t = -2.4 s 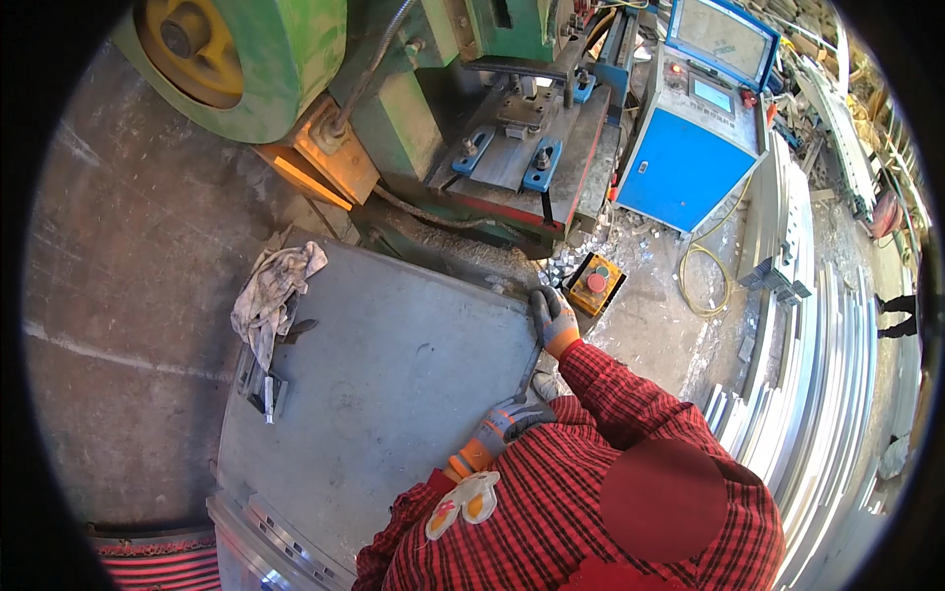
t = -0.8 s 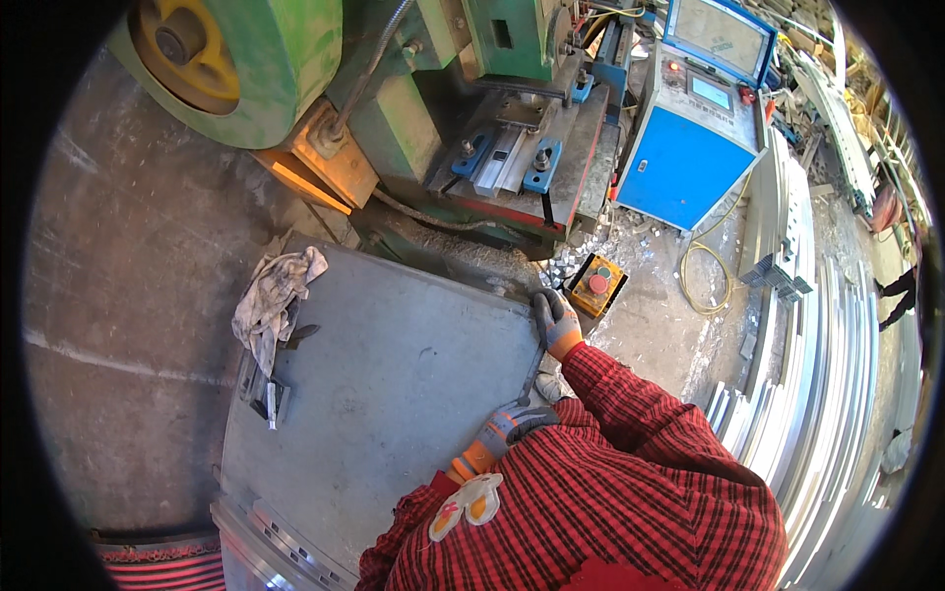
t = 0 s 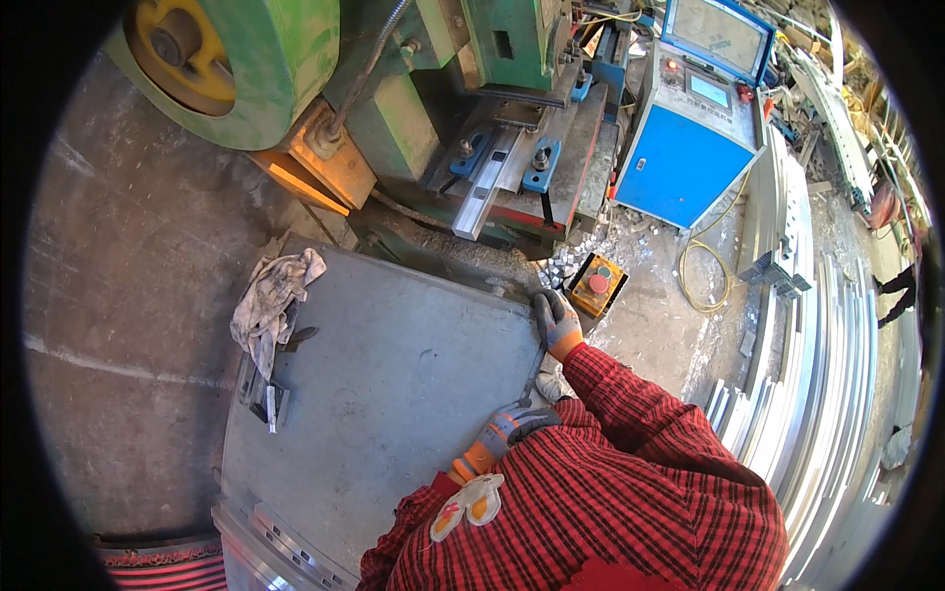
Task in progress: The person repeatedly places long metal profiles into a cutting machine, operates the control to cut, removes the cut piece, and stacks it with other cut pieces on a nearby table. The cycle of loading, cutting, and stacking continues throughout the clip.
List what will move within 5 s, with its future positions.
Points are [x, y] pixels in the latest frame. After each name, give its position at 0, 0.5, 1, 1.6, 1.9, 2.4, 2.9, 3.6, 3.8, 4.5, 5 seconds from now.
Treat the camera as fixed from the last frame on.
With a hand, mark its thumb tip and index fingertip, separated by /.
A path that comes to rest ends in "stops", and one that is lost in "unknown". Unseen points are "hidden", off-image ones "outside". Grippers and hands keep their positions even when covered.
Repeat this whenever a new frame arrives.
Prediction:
square metal tube with punched holes: [501, 160] [501, 160] [501, 160] [501, 160] [493, 164] [498, 142] [485, 152] [486, 165] [458, 210] [256, 577] outside
left hand: [530, 432]/[551, 417] [531, 429]/[550, 417] [528, 429]/[549, 417] [535, 429]/[550, 411] [491, 285]/[465, 244] [495, 230]/[460, 202] [483, 260]/[449, 234] [467, 306]/[429, 277] [431, 368]/[398, 335] [417, 525]/[393, 516] outside
right hand: [539, 301]/[534, 297] [539, 300]/[534, 296] [538, 301]/[533, 297] [535, 302]/[533, 296] [512, 308]/[523, 284] [512, 316]/[520, 301] [519, 319]/[523, 305] [515, 326]/[520, 305] [513, 327]/[520, 307] [538, 277]/[541, 261] [536, 264]/[542, 250]

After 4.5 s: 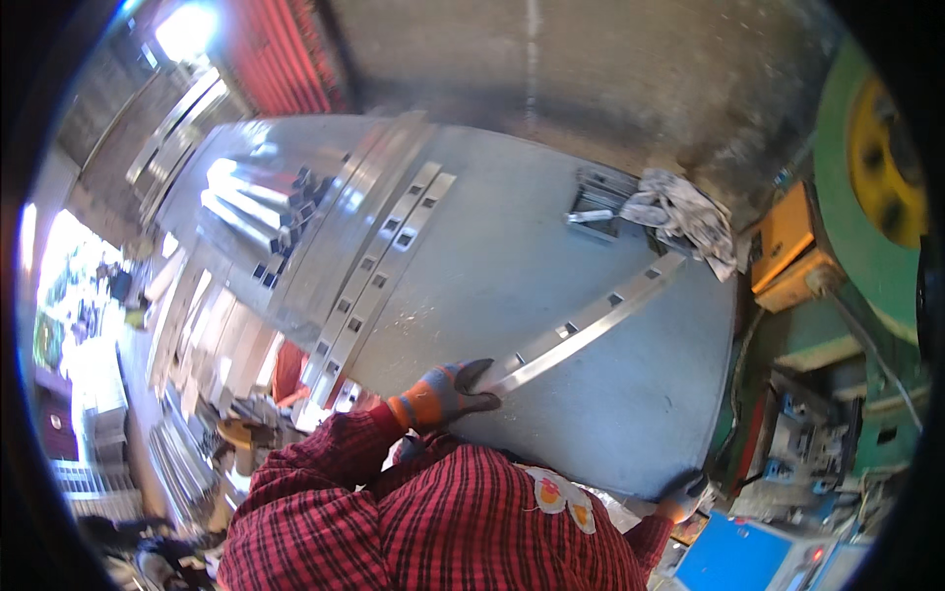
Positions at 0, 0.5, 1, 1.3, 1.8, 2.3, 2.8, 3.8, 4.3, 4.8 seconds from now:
square metal tube with punched holes: [588, 324] [382, 248] [386, 247] [387, 247] [392, 259] [388, 262] [385, 261] [344, 380] [360, 371] [359, 377]
bunch of punched metal tubes: [375, 275] [375, 275] [375, 275] [375, 275] [375, 275] [390, 279] [387, 281] [343, 386] [364, 376] [365, 382]
left hand: [498, 402]/[490, 362] [360, 344]/[337, 311] [361, 348]/[334, 309] [391, 363]/[346, 316] [393, 378]/[352, 325] [396, 355]/[340, 310] [409, 365]/[357, 326] [347, 440]/[324, 411] [361, 404]/[346, 378] [417, 410]/[400, 404]
right hand: [698, 475]/[705, 474] [706, 471]/[712, 472] [711, 473]/[718, 472] [709, 475]/[722, 472] [720, 470]/[725, 468] [721, 459]/[733, 452] [637, 368]/[638, 353] [399, 362]/[389, 347] [406, 368]/[402, 348] [408, 365]/[402, 345]

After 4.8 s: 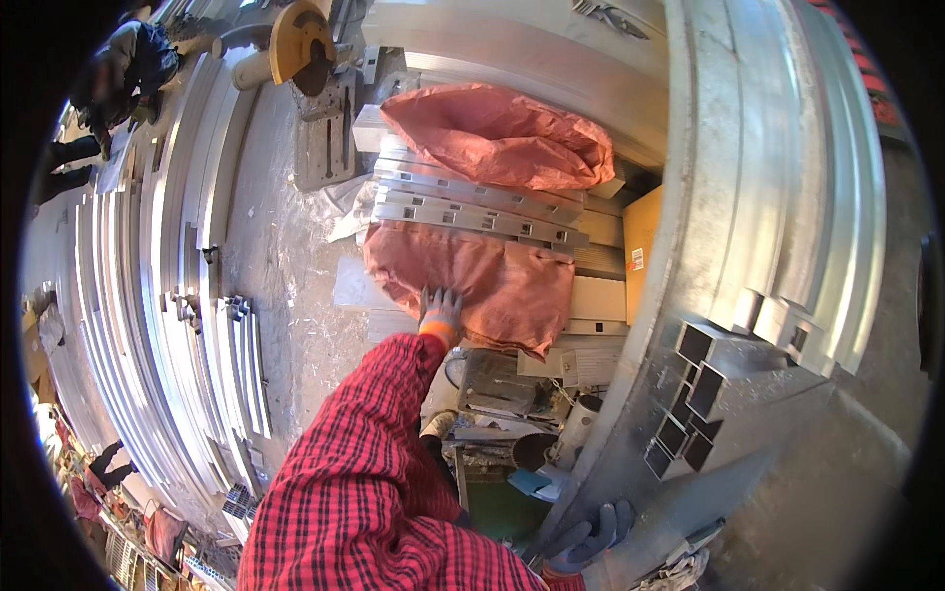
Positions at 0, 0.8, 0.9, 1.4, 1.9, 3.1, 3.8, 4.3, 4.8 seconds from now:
plain square metal tube: [760, 355] [760, 355] [760, 355] [787, 347] [799, 404] [700, 472] hidden hidden [653, 564]
left hand: [461, 328]/[459, 295] [743, 329]/[745, 279] [711, 378]/[754, 288] [685, 352]/[739, 294] [764, 433]/[746, 406] [612, 511]/[604, 498] [756, 578]/[789, 562] [778, 516]/[796, 497] [607, 582]/[637, 573]
right hand: [585, 524]/[608, 506] [580, 497]/[596, 487] [565, 489]/[592, 479] [557, 537]/[579, 532] [547, 542]/[564, 536] [667, 512]/[665, 496] [635, 584]/[677, 571] outside outside

